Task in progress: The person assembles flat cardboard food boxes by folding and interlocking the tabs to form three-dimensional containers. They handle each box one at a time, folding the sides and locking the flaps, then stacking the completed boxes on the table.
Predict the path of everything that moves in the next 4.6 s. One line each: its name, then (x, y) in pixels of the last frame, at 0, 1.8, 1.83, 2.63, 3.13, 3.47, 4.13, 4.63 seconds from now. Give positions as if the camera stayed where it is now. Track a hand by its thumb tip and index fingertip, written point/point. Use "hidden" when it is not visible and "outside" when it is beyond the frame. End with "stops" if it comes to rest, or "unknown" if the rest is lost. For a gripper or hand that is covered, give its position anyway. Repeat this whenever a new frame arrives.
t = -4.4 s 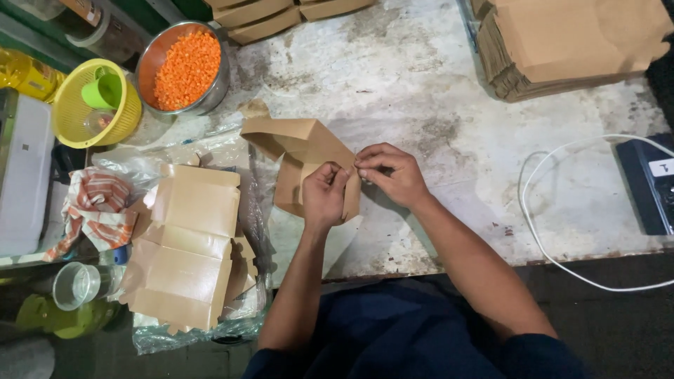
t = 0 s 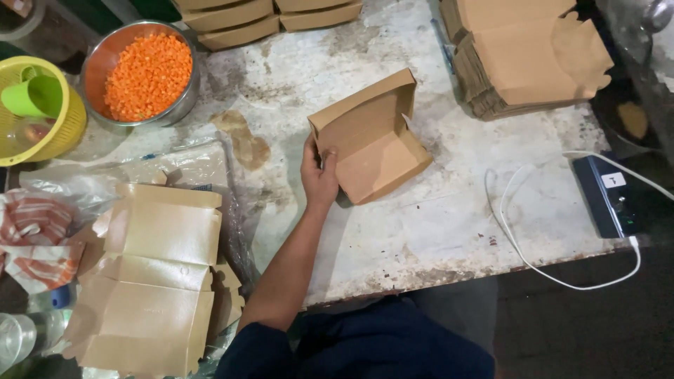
brown cardboard food box: (369, 139) (402, 165) (400, 166) (397, 164) (397, 163) (389, 181) stops
left hand: (331, 148)/(318, 128) (381, 202)/(380, 179) (381, 203)/(380, 179) (384, 207)/(393, 182) (380, 193)/(402, 164) (375, 215)/(396, 182) (386, 216)/(406, 186) (386, 216)/(408, 187)

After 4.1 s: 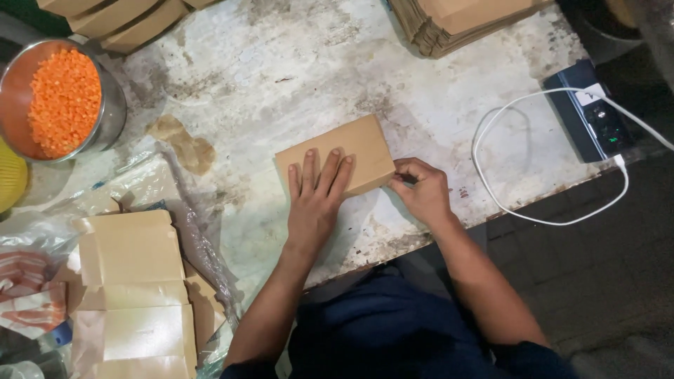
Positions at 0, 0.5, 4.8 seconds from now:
brown cardboard food box: (336, 159) (335, 159) outside
left hand: (340, 195)/(350, 160) (341, 195)/(352, 161) outside

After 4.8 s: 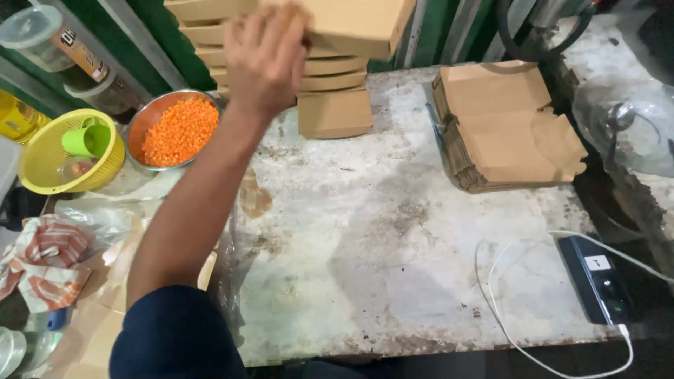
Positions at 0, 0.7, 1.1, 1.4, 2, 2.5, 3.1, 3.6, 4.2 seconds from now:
brown cardboard food box: (342, 23) (327, 96) stops
brown cardboard food box blank: (509, 119) (509, 119) (505, 119) (511, 120) (515, 121) (514, 108) (459, 203) (384, 225) (348, 238)
left hand: (296, 33)/(301, 18) (326, 120)/(329, 104) (478, 188)/(470, 174) (482, 184)/(482, 175) (493, 174)/(480, 176) (504, 141)/(514, 139) (371, 229)/(373, 231) (364, 296)/(370, 269) (298, 242)/(301, 221)

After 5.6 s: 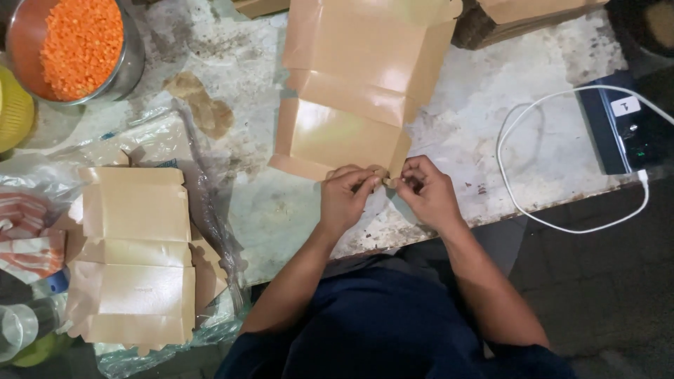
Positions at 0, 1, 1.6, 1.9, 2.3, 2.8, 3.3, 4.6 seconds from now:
brown cardboard food box blank: (358, 89) (374, 92) (369, 92) (366, 92) (363, 89) (370, 95) (374, 100) (344, 115)
left hand: (379, 177)/(376, 174) (385, 177)/(384, 181) (385, 195)/(388, 181) (386, 192)/(387, 180) (382, 183)/(389, 177) (384, 180)/(388, 179) (394, 185)/(396, 182) (399, 177)/(396, 170)
right hand: (394, 183)/(403, 172) (393, 188)/(403, 180) (392, 189)/(404, 186) (393, 194)/(401, 190) (393, 189)/(391, 184) (397, 184)/(400, 180) (401, 181)/(405, 176) (403, 177)/(415, 169)

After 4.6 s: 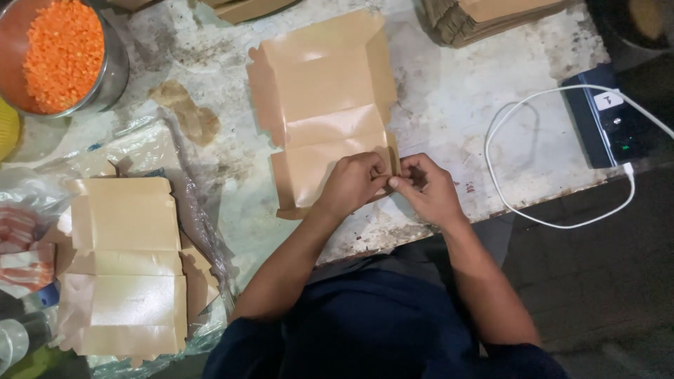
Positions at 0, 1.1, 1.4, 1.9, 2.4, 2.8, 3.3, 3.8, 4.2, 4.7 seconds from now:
brown cardboard food box blank: (329, 118) (341, 119) (349, 114) (344, 116) (359, 105) (382, 93) (369, 99) (404, 101) (375, 101) (347, 116)
left hand: (386, 178)/(383, 171) (312, 195)/(302, 184) (307, 190)/(309, 185) (325, 191)/(319, 183) (345, 192)/(345, 179) (367, 198)/(356, 181) (369, 201)/(358, 182) (375, 203)/(364, 183) (377, 198)/(365, 177) (313, 189)/(306, 166)
right hand: (390, 178)/(401, 169) (400, 186)/(405, 174) (410, 181)/(409, 176) (411, 186)/(418, 168) (369, 201)/(374, 197) (383, 195)/(380, 188) (382, 200)/(378, 190) (381, 199)/(382, 190) (380, 208)/(366, 193) (419, 177)/(446, 143)

